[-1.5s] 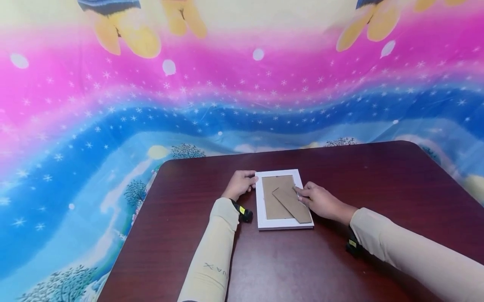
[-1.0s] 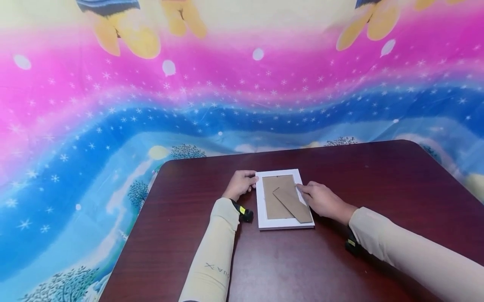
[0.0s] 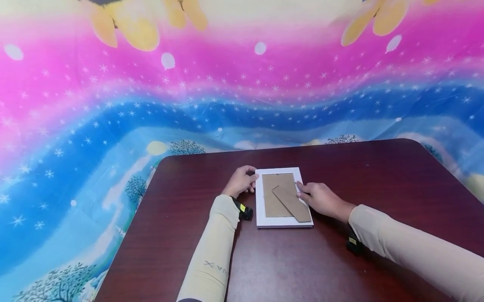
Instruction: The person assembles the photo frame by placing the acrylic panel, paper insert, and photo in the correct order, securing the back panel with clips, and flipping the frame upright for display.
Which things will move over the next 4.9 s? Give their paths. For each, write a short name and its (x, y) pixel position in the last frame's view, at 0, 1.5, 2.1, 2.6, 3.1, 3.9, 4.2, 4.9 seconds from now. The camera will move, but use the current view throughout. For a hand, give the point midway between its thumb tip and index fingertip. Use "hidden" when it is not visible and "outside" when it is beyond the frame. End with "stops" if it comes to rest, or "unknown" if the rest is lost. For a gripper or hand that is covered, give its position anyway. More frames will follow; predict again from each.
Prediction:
yellow-handled screwdriver: (302, 192) hidden hidden hidden (301, 190) (300, 186) (302, 195) (299, 207)
right hand: (300, 189) (298, 190) (298, 191) (299, 191) (300, 189) (300, 187) (299, 189) (296, 207)

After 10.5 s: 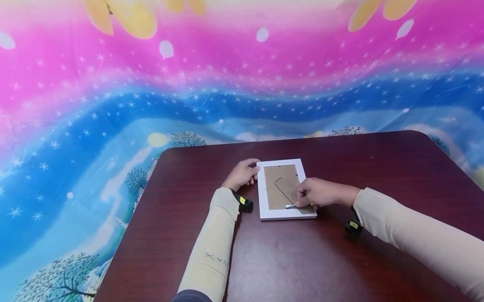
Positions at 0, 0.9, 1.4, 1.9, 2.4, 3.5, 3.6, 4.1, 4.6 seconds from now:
yellow-handled screwdriver: (299, 205) (300, 203) (299, 199) (293, 195) (291, 193) (284, 191) (284, 191) (280, 193) (278, 193)
right hand: (302, 206) (303, 206) (301, 201) (293, 196) (288, 193) (281, 189) (280, 189) (277, 191) (276, 191)

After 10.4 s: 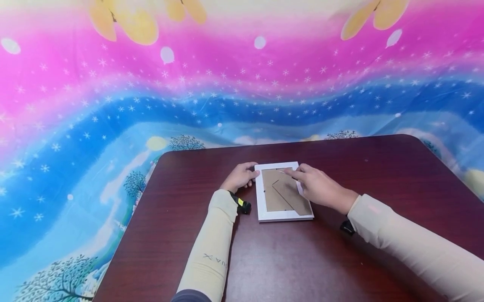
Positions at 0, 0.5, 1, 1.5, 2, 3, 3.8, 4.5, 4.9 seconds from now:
yellow-handled screwdriver: (291, 173) (306, 171) (314, 166) (322, 160) (326, 159) stops
right hand: (295, 177) (305, 171) (314, 166) (322, 161) (327, 159) stops

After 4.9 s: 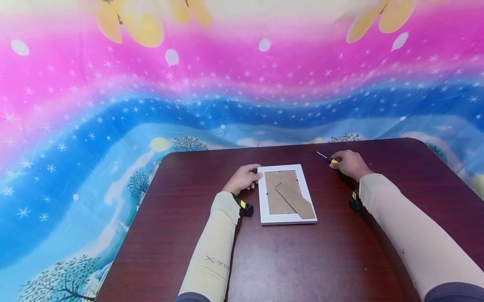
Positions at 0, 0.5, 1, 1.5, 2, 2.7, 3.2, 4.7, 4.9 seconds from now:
right hand: (334, 162) (335, 159) (337, 160) (341, 163) (350, 162) (333, 174) (316, 191) (309, 196) (309, 193)

